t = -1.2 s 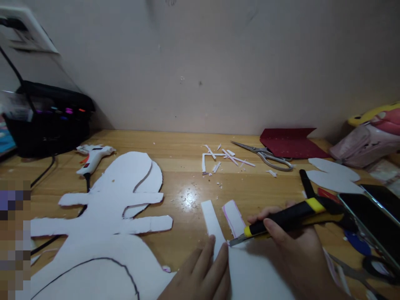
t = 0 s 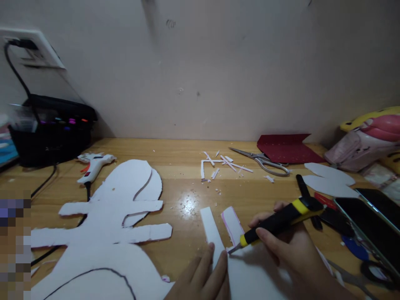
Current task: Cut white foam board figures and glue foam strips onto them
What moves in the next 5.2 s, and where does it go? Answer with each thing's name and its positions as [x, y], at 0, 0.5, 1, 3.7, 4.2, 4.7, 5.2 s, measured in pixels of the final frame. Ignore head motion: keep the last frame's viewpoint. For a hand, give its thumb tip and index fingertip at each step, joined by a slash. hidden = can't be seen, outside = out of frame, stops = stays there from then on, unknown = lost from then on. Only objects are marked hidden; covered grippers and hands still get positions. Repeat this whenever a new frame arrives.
black and yellow utility knife: [279, 221] [280, 220] [279, 221] [283, 222] [280, 219] [278, 219] [256, 205]
right hand: [254, 225]/[268, 216] [256, 219]/[264, 219] [256, 222]/[265, 220] [262, 217]/[281, 216] [263, 215]/[279, 211] [259, 219]/[276, 212] [238, 195]/[249, 194]

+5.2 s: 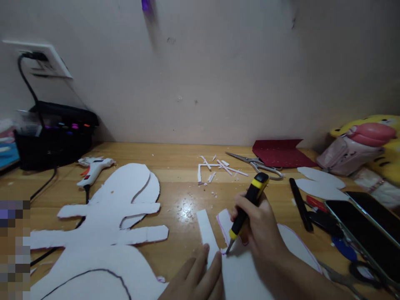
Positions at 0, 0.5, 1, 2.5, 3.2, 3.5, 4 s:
black and yellow utility knife: [248, 205] [245, 203] [254, 200] [240, 186] [220, 195] stops
left hand: [215, 287]/[221, 270] [213, 291]/[220, 273] [215, 292]/[221, 275] [221, 292]/[221, 272] [219, 287]/[221, 271] stops
right hand: [232, 195]/[242, 195] [233, 191]/[241, 188] [245, 183]/[257, 186] [226, 167]/[228, 167] [206, 179]/[209, 184] [209, 179]/[213, 185] [211, 179]/[213, 187]

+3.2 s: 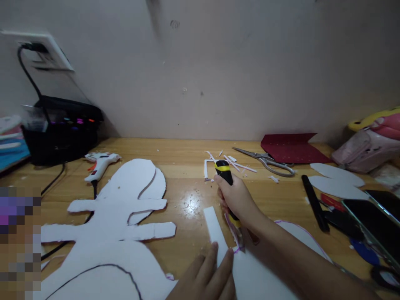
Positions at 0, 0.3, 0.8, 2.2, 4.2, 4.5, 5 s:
black and yellow utility knife: [229, 193] [230, 194] [230, 192] [223, 196] [234, 191] [226, 240] [224, 228]
right hand: [214, 176]/[217, 182] [216, 175]/[221, 182] [218, 176]/[221, 184] [208, 177]/[210, 184] [240, 201]/[232, 194] [234, 254]/[229, 242] [235, 247]/[225, 239]

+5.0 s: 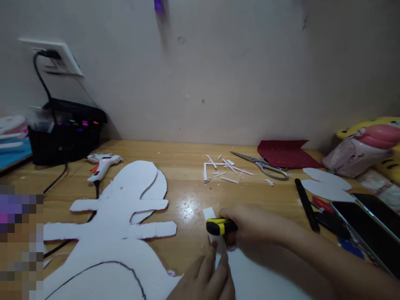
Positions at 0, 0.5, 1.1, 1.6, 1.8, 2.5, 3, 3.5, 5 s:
black and yellow utility knife: [223, 227] [225, 234] [224, 200] [208, 213] [252, 198] [293, 238] [291, 240] [303, 265] [283, 228]
left hand: [227, 280]/[227, 268] [229, 283]/[229, 267] [229, 288]/[228, 271] [227, 287]/[232, 270] [228, 285]/[233, 269] [225, 286]/[232, 270] [224, 288]/[231, 270] [228, 285]/[231, 268] [222, 297]/[232, 272]
right hand: [233, 244]/[223, 238] [234, 249]/[226, 239] [215, 221]/[218, 213] [202, 223]/[203, 230] [246, 202]/[241, 180] [272, 233]/[275, 231] [272, 236]/[272, 232] [265, 259]/[292, 257] [262, 225]/[282, 222]

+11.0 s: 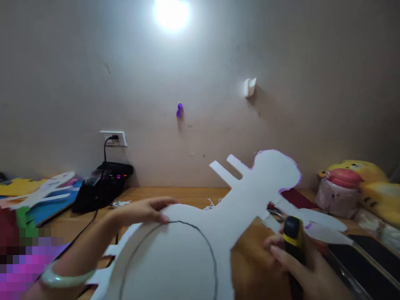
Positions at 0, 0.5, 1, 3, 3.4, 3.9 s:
black and yellow utility knife: [294, 253] [325, 258] [251, 231] [226, 222] stops
white foam board figure with purple-marked edges: [203, 233] outside outside outside outside outside
left hand: [168, 221]/[181, 206] [152, 260]/[162, 250] outside/[239, 270] outside/[239, 279] outside/[239, 278] outside/[239, 282]
right hand: [274, 244]/[274, 236] [309, 236]/[299, 246] [237, 203]/[241, 212] [216, 204]/[218, 214] stops

